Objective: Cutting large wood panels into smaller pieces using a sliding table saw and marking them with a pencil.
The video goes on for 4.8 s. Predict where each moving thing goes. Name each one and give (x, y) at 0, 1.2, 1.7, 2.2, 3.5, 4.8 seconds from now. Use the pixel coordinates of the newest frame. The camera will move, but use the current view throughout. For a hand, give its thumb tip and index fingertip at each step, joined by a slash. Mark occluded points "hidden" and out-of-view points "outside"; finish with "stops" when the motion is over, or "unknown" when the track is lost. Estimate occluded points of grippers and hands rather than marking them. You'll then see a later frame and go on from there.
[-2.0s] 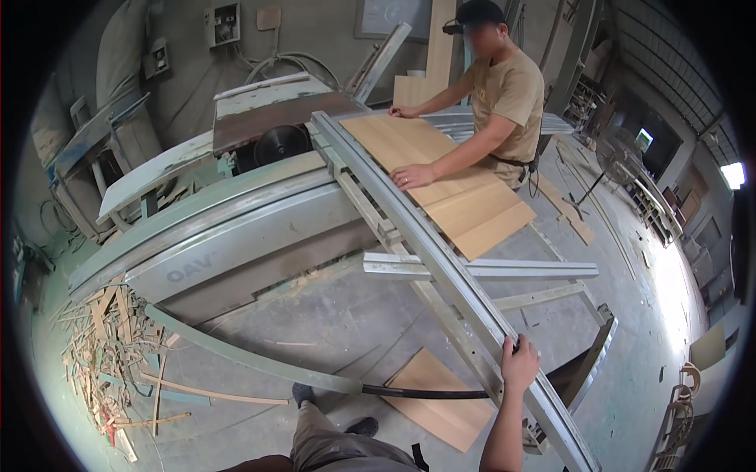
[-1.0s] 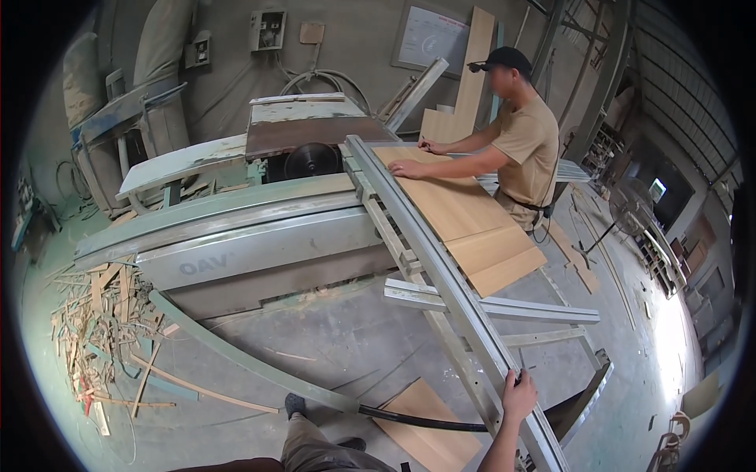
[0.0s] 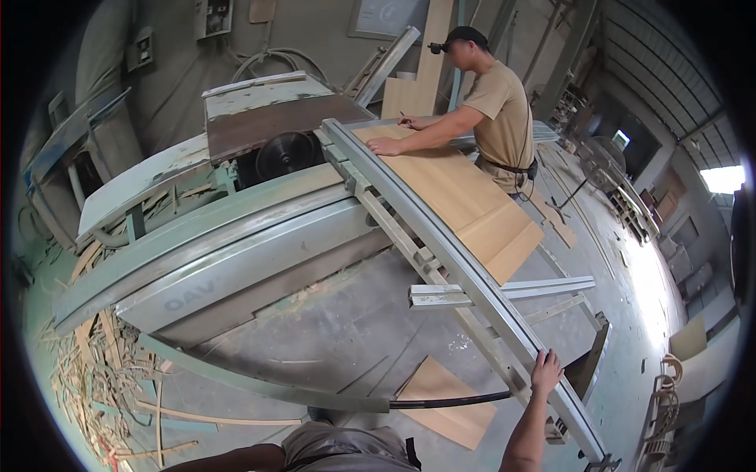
sliding saw carriage with long aluminium crosscut fence: (475, 278) (483, 291) (482, 293) (484, 296) (480, 291) (478, 298)
left hand: (279, 469)/(280, 465) (258, 439)/(254, 436) (263, 443)/(259, 440) (260, 446)/(264, 443) (252, 452)/(250, 449) (302, 449)/(293, 450)

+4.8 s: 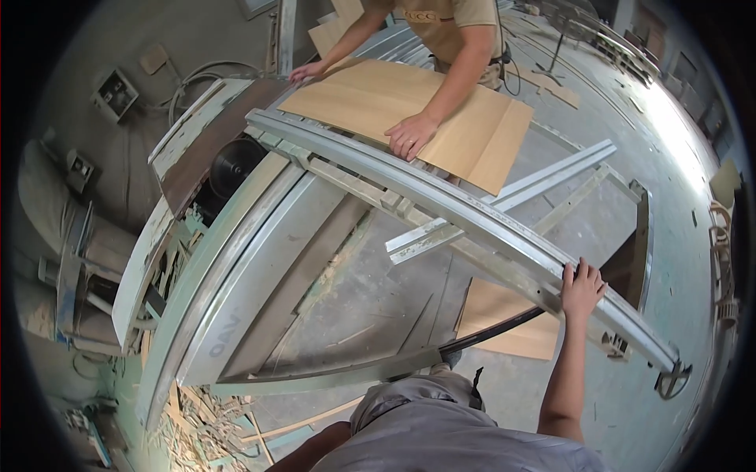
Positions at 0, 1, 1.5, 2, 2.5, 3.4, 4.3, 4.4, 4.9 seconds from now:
sliding saw carriage with long aluminium crosscut fence: (482, 219) (468, 203) (462, 192) (457, 191) (462, 199) stops
left hand: (359, 435)/(355, 436) (372, 455)/(373, 449) (349, 432)/(345, 427) (337, 427)/(335, 420) (344, 421)/(339, 420) (354, 413)/(353, 413) (347, 421)/(346, 418) (348, 419)/(345, 417) (348, 413)/(344, 413)
right hand: (576, 270)/(591, 262) (544, 249)/(554, 240) stops

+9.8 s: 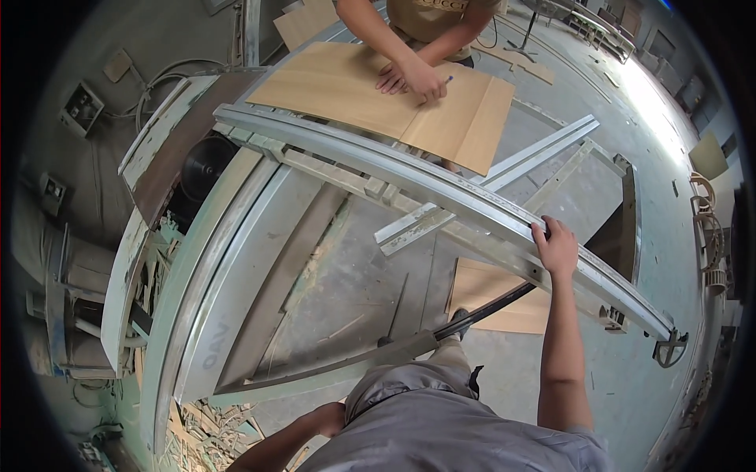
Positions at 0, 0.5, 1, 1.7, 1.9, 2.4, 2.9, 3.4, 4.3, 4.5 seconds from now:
sliding saw carriage with long aluminium crosscut fence: (446, 184) (447, 185) (448, 186) (449, 188) (450, 189) (454, 197) (460, 196) (455, 190) stops
left hand: (346, 434)/(350, 425) (351, 434)/(355, 426) (350, 434)/(353, 426) (352, 435)/(357, 428) (367, 432)/(370, 425) (402, 437)/(405, 433) (429, 437)/(430, 430) (391, 436)/(399, 427) (376, 432)/(373, 427) (380, 426)/(379, 426)

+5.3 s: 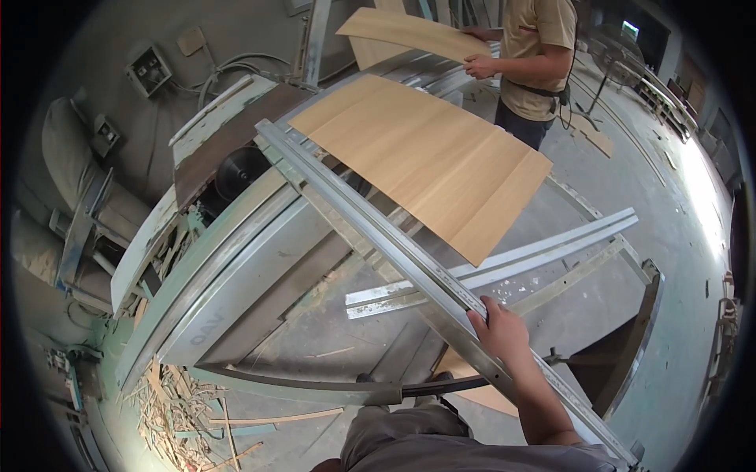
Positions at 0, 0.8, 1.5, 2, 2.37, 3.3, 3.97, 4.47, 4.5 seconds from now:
left hand: (346, 459)/(342, 457) outside outside/(326, 468) (309, 458)/(309, 450) (307, 461)/(307, 454) (295, 454)/(304, 448) (300, 453)/(304, 447) stops
right hand: (473, 315)/(486, 300) (471, 325)/(478, 303) (491, 322)/(503, 312) (505, 321)/(513, 321) stops

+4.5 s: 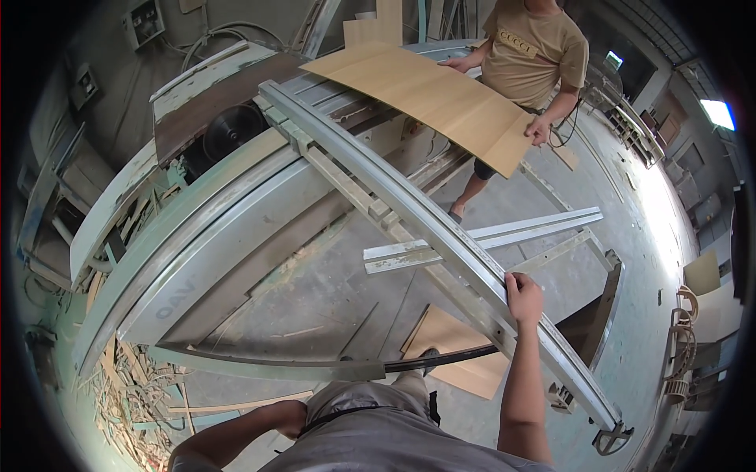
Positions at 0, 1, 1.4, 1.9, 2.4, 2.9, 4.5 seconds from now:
left hand: (296, 433)/(297, 427) (301, 436)/(308, 429) (301, 437)/(307, 429) (299, 438)/(300, 430) (309, 440)/(300, 430) (311, 444)/(303, 432) outside

